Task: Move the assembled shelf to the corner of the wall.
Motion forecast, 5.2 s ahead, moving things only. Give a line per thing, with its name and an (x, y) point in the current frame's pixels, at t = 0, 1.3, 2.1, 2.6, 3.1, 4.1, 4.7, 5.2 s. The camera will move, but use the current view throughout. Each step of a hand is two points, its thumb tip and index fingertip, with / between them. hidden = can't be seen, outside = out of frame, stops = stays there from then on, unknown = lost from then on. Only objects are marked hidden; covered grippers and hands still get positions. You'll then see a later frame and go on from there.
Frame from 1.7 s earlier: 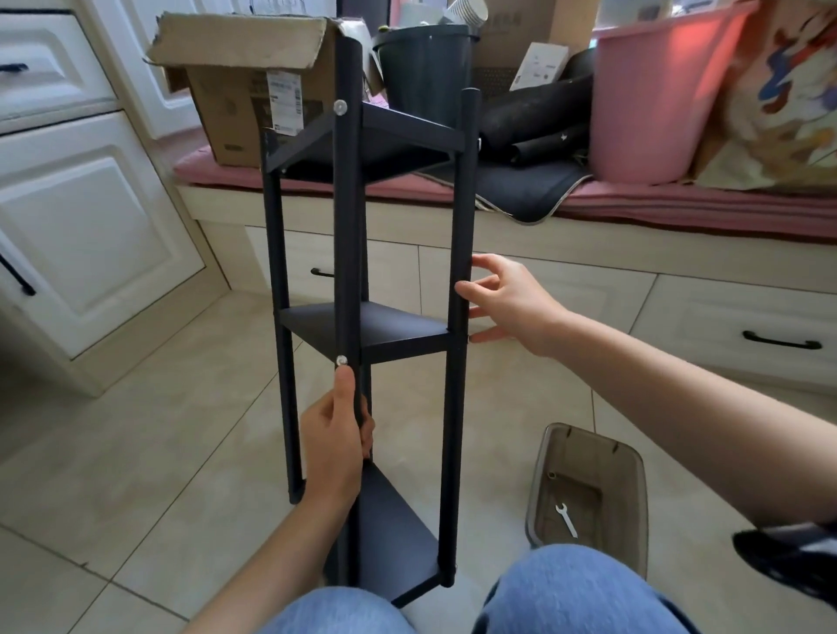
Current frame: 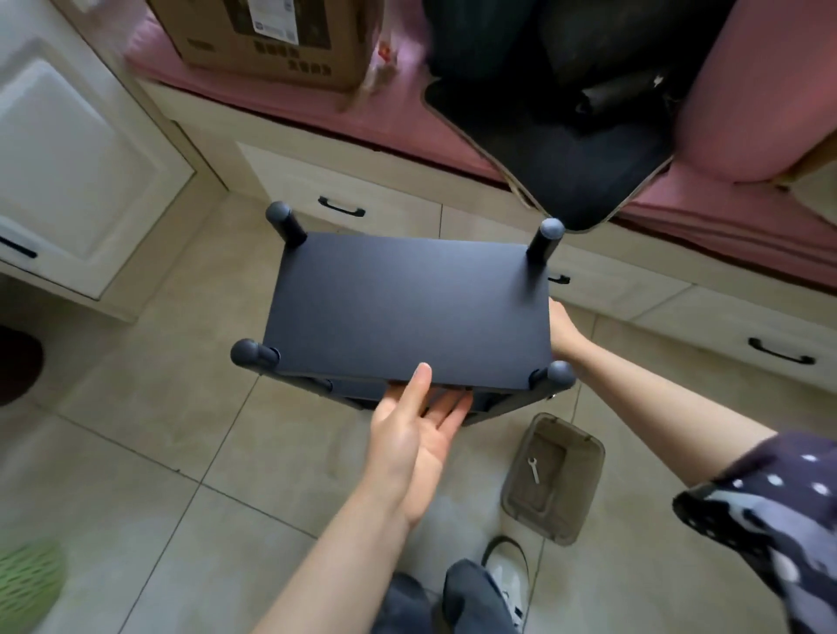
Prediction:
black three-tier shelf: (409, 311) (411, 310) (455, 333) hidden hidden outside outside outside
left hand: (428, 367)/(428, 351) (304, 308)/(282, 296) outside unknown
right hand: (514, 306)/(516, 307) (529, 327)/(540, 318) outside unknown

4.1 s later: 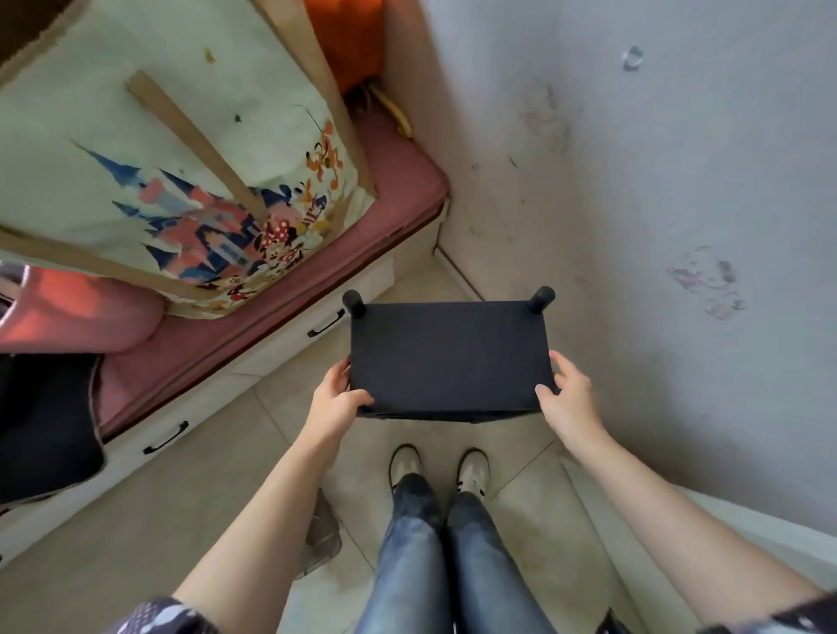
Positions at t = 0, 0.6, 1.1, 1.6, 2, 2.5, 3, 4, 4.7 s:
black three-tier shelf: (449, 357) (444, 317) (458, 329) (466, 334) (465, 331) (469, 285) (482, 250) (486, 239) (491, 248)
left hand: (368, 401)/(353, 357) (410, 383)/(380, 357) (423, 380)/(413, 383) (430, 330)/(429, 331) (439, 297)/(433, 300) (433, 289)/(432, 288) (458, 272)/(456, 268) (424, 214)/(394, 202) (429, 213)/(429, 207)
right hand: (543, 389)/(550, 351) (519, 302)/(507, 277) (527, 306)/(531, 280) (525, 322)/(540, 331) (500, 338)/(501, 336) (491, 260)/(492, 250) (490, 214)/(493, 204) (537, 277)/(537, 288) (549, 280)/(539, 295)

